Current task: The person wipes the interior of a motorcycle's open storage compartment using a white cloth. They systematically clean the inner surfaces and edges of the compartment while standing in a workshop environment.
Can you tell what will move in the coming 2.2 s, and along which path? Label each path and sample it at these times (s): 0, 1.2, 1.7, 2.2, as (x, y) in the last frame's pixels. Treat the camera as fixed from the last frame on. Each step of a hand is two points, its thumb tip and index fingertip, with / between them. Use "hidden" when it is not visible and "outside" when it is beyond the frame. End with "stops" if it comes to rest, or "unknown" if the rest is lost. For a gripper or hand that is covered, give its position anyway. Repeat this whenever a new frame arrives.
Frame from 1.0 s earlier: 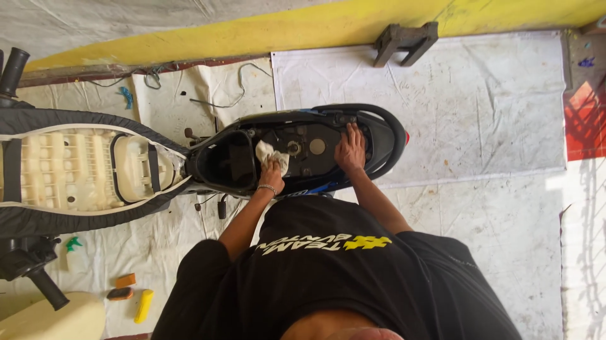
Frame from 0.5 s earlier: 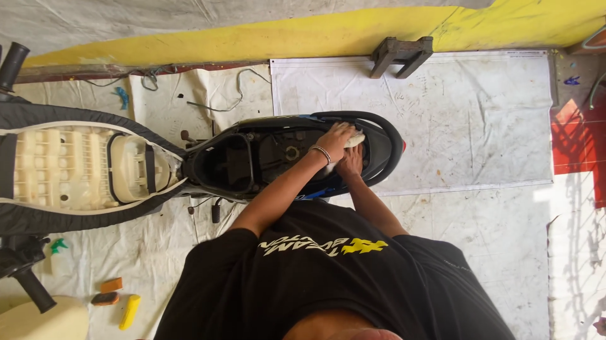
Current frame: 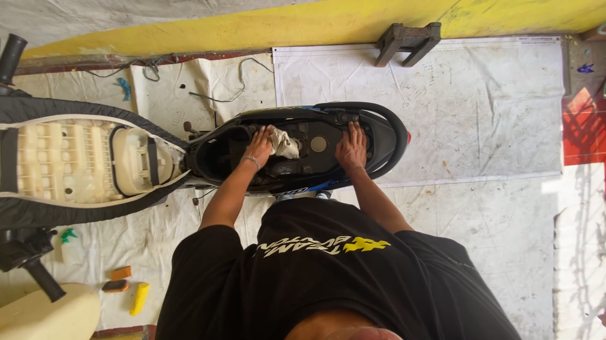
white cloth: (283, 144) (299, 113) (308, 120) (342, 138)
left hand: (267, 143)/(272, 128) (289, 148)/(276, 131) stops
right hand: (341, 139)/(345, 128) (307, 120)/(288, 105) (326, 132)/(311, 129) (318, 151)/(324, 138)

